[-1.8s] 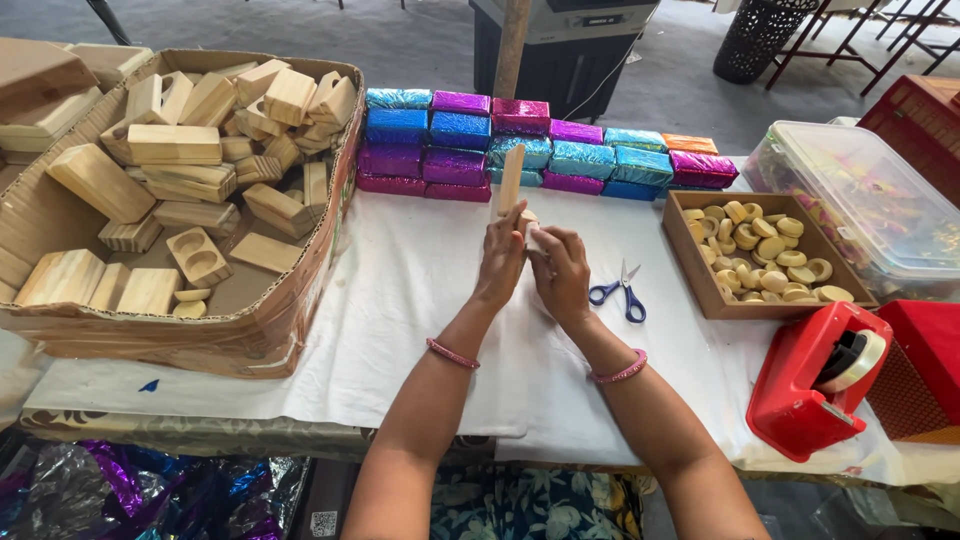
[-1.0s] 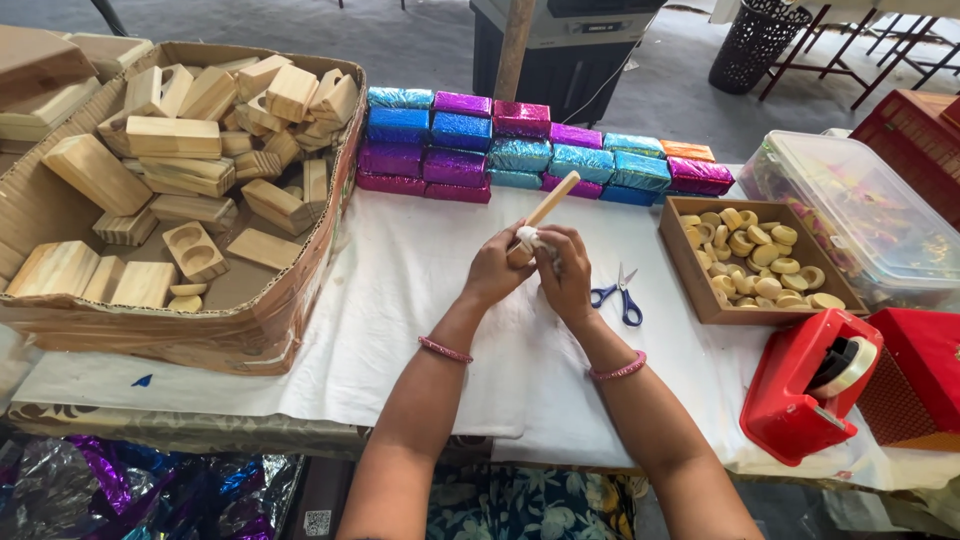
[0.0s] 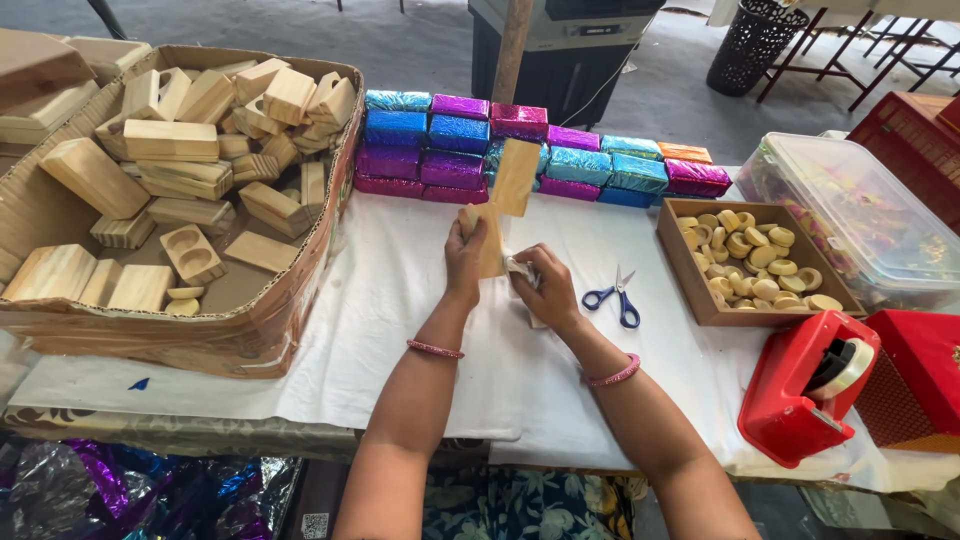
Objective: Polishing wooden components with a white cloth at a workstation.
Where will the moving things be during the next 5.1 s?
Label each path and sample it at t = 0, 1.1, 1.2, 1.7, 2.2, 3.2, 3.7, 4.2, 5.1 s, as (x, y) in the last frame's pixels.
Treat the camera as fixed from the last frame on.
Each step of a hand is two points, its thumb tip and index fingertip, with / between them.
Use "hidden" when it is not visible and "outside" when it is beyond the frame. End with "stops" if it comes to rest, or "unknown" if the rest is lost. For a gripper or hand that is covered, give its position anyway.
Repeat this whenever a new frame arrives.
wooden box with swivel lid: (498, 213) (501, 216) (492, 218) (501, 207) (487, 207) (490, 217) (513, 237) (524, 231) (522, 227)
white polishing cloth: (521, 273) (528, 269) (521, 269) (500, 258) (493, 258) (500, 270) (533, 283) (535, 273) (533, 305)
left hand: (485, 220)/(482, 209) (498, 224)/(499, 218) (490, 224)/(491, 217) (473, 216)/(497, 201) (470, 218)/(488, 199) (484, 220)/(489, 204) (493, 226)/(498, 220) (517, 238)/(519, 211) (506, 231)/(516, 216)
right hand: (514, 275)/(518, 261) (528, 264)/(531, 248) (513, 274)/(515, 257) (501, 282)/(492, 260) (503, 283)/(484, 263) (512, 277)/(503, 263) (531, 249)/(530, 235) (535, 254)/(534, 240) (522, 256)/(520, 244)

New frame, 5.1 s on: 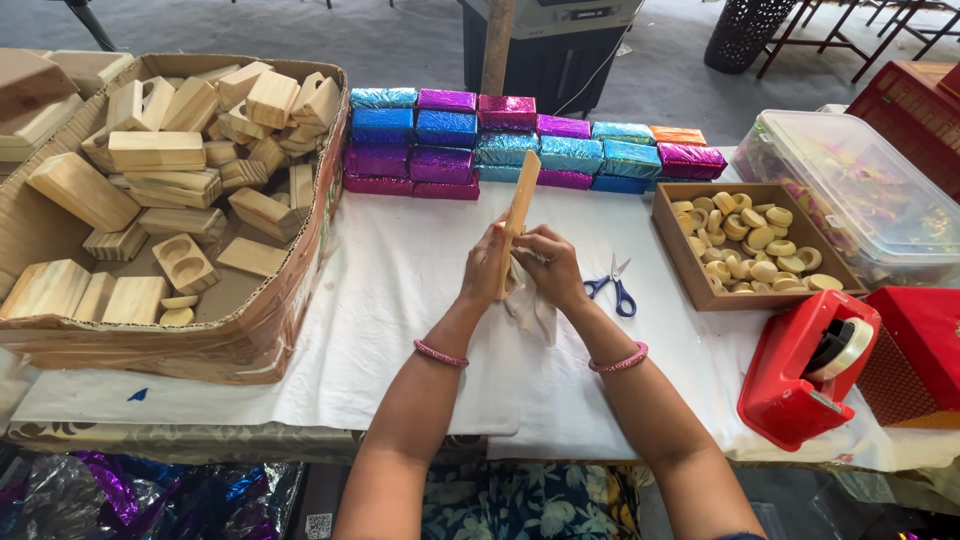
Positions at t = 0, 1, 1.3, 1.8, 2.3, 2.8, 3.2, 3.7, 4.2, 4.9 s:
wooden box with swivel lid: (514, 222) (520, 230) (523, 229) (517, 224) (513, 220) (503, 212) (492, 209) (495, 211) (487, 212) (507, 215)
white polishing cloth: (528, 300) (527, 304) (532, 302) (523, 305) (527, 299) (508, 305) (514, 299) (504, 290) (512, 312) (516, 293)
left hand: (498, 226)/(509, 211) (505, 228)/(516, 218) (508, 229)/(517, 219) (500, 226)/(513, 216) (497, 223)/(515, 219) (483, 217)/(496, 212) (475, 218)/(498, 212) (475, 218)/(496, 215) (472, 218)/(495, 219) (488, 223)/(512, 222)
right hand: (515, 251)/(513, 240) (520, 258)/(521, 250) (521, 250)/(521, 242) (516, 257)/(512, 247) (521, 246)/(518, 248) (499, 280)/(496, 269) (503, 267)/(498, 268) (499, 270)/(497, 261) (499, 279)/(496, 272) (515, 246)/(515, 243)

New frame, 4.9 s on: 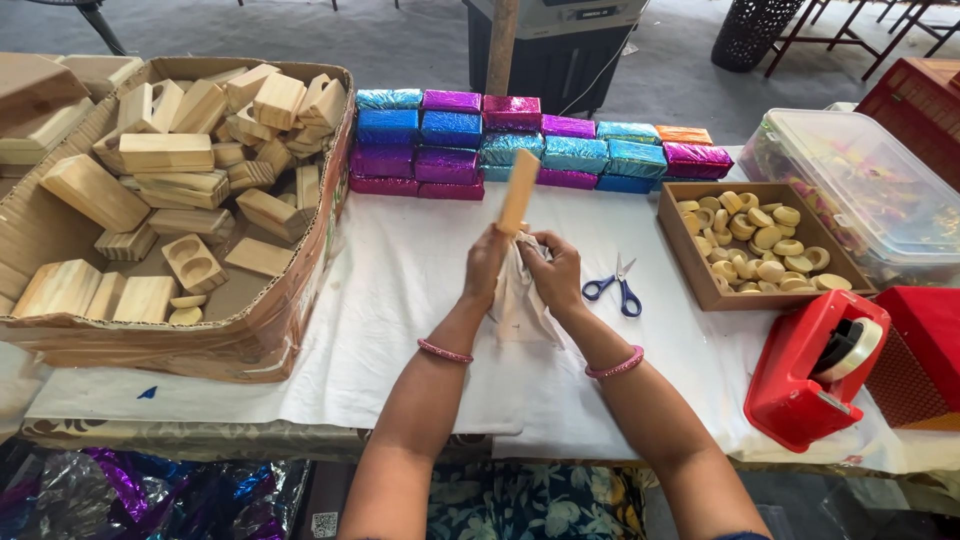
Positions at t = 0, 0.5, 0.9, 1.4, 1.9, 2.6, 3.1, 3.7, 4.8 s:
wooden box with swivel lid: (511, 214) (521, 221) (518, 219) (524, 219) (505, 212) (487, 224) (488, 225) (501, 233) (483, 233)
white polishing cloth: (521, 293) (522, 287) (521, 290) (539, 283) (519, 304) (562, 276) stops
left hand: (492, 222)/(517, 222) (503, 226)/(526, 227) (502, 225)/(520, 224) (507, 227)/(526, 227) (487, 220)/(508, 222) (476, 233)/(478, 216) (495, 235)/(478, 220) (512, 244)/(499, 231) (503, 244)/(466, 228)
right hand: (519, 245)/(519, 242) (526, 254)/(523, 242) (521, 257)/(514, 245) (531, 246)/(524, 247) (512, 275)/(508, 262) (684, 203)/(702, 188) (770, 259)/(808, 247) (752, 241)/(776, 217) (617, 219)/(633, 195)

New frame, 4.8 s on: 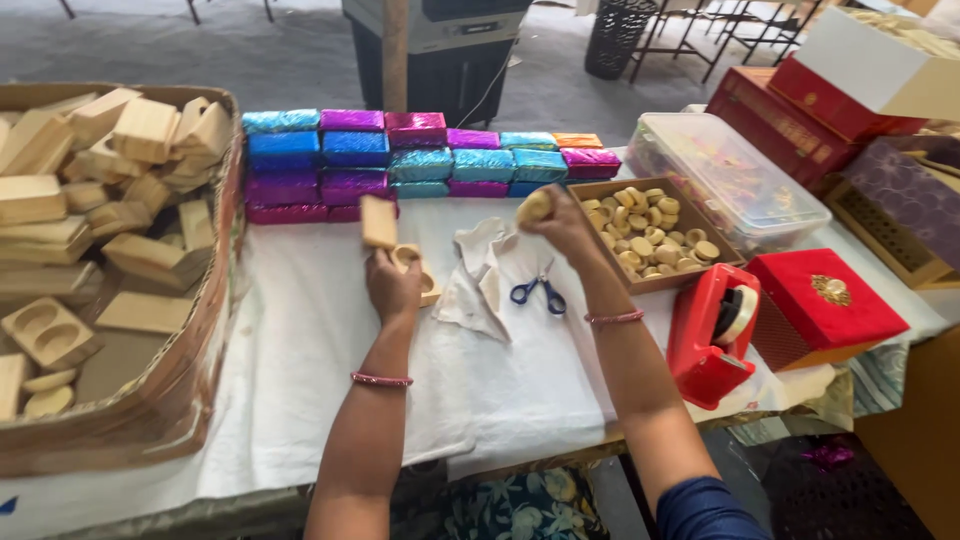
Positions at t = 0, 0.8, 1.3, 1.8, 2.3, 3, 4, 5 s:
wooden box with swivel lid: (396, 249) (376, 223) (368, 258) stops
white polishing cloth: (477, 280) (477, 280) (476, 285) (473, 281) (452, 250) (451, 257) (448, 284) (454, 264)
small round wooden cup: (534, 208) (474, 270) (463, 268) (452, 267) (449, 258) (444, 245) (446, 250) (440, 245)
left hand: (418, 258)/(378, 246) (420, 254)/(388, 217) (460, 270)/(449, 243) (460, 277)/(446, 260) (444, 255)/(430, 225) (442, 251)/(445, 238) (448, 258)/(446, 238) (439, 253)/(441, 236)
right hand: (523, 222)/(535, 198) (495, 250)/(511, 213) (468, 284)/(458, 247) (473, 268)/(469, 259) (452, 265)/(449, 242) (460, 262)/(455, 256) (464, 256)/(458, 238) (457, 255)/(457, 246)

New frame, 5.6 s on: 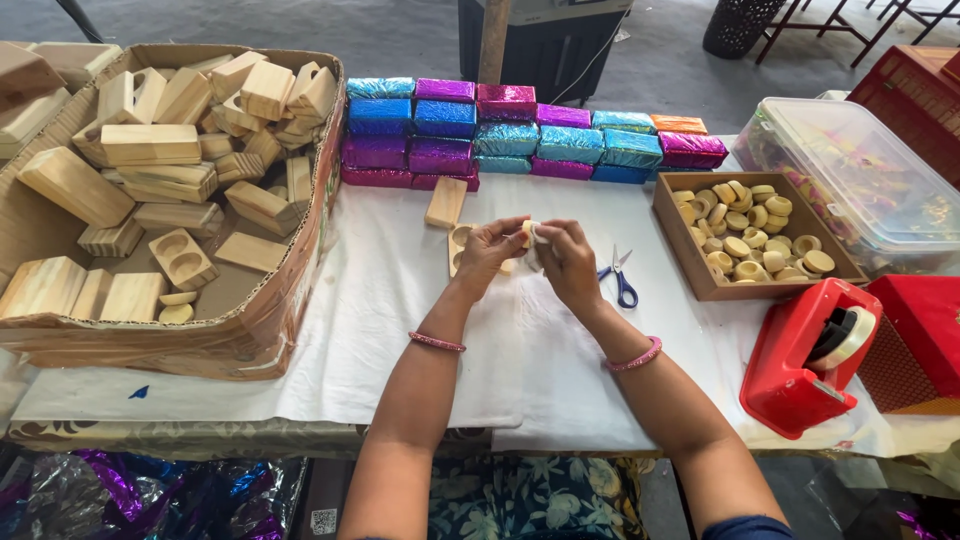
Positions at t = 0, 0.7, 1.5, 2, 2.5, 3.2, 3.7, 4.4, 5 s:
white polishing cloth: (537, 251) (528, 269) (529, 263) (563, 244) (550, 249) (544, 251) (545, 256) (550, 263) (542, 267)
small round wooden cup: (526, 228) (528, 230) (527, 233) (547, 288) stops
small round wooden cup: (507, 266) (507, 266) (507, 266) hidden hidden (531, 226) (534, 238) stops
left hand: (524, 233)/(529, 217) (527, 238)/(528, 218) (522, 238)/(529, 224) (546, 266)/(537, 257) (500, 263)/(502, 255) (534, 232)/(525, 212) (535, 233)/(538, 226) (545, 247)/(543, 224) (536, 241)/(535, 222)
right hand: (538, 245)/(536, 229) (540, 244)/(537, 238) (538, 244)/(537, 235) (564, 240)/(569, 233) (553, 248)/(552, 239) (539, 244)/(539, 234) (546, 246)/(547, 234) (544, 243)/(547, 237) (540, 248)/(539, 239)

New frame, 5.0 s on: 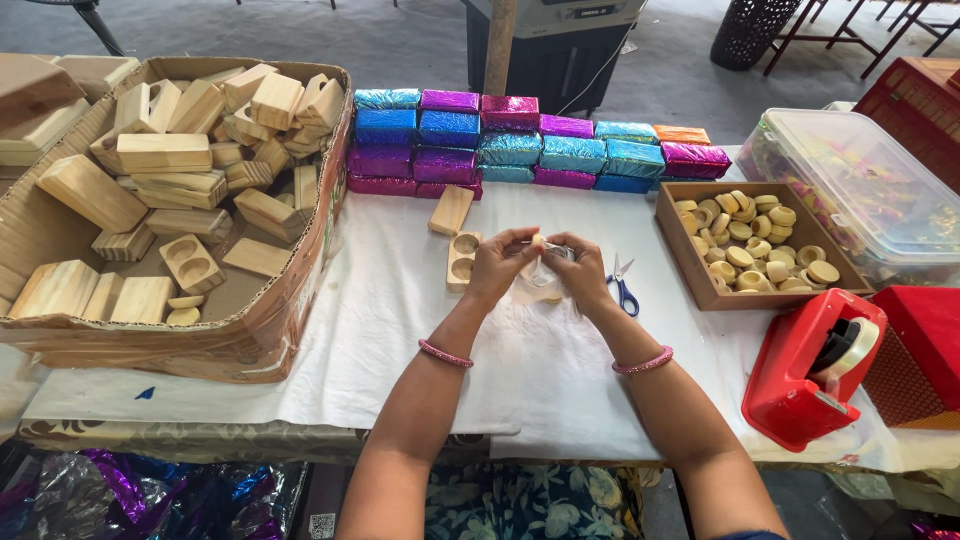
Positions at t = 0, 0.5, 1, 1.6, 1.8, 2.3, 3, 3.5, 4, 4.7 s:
white polishing cloth: (545, 273) (549, 282) (550, 254) (552, 252) (543, 255) (533, 276) (551, 251) (543, 249) (548, 243) (541, 255)
right hand: (542, 254)/(542, 246) (547, 251)/(543, 247) (542, 250)/(544, 236) (546, 242)/(547, 228) (541, 252)/(541, 240) (537, 260)/(537, 251) (549, 246)/(550, 232) (533, 253)/(542, 224) (538, 249)/(544, 227) (551, 244)/(546, 232)

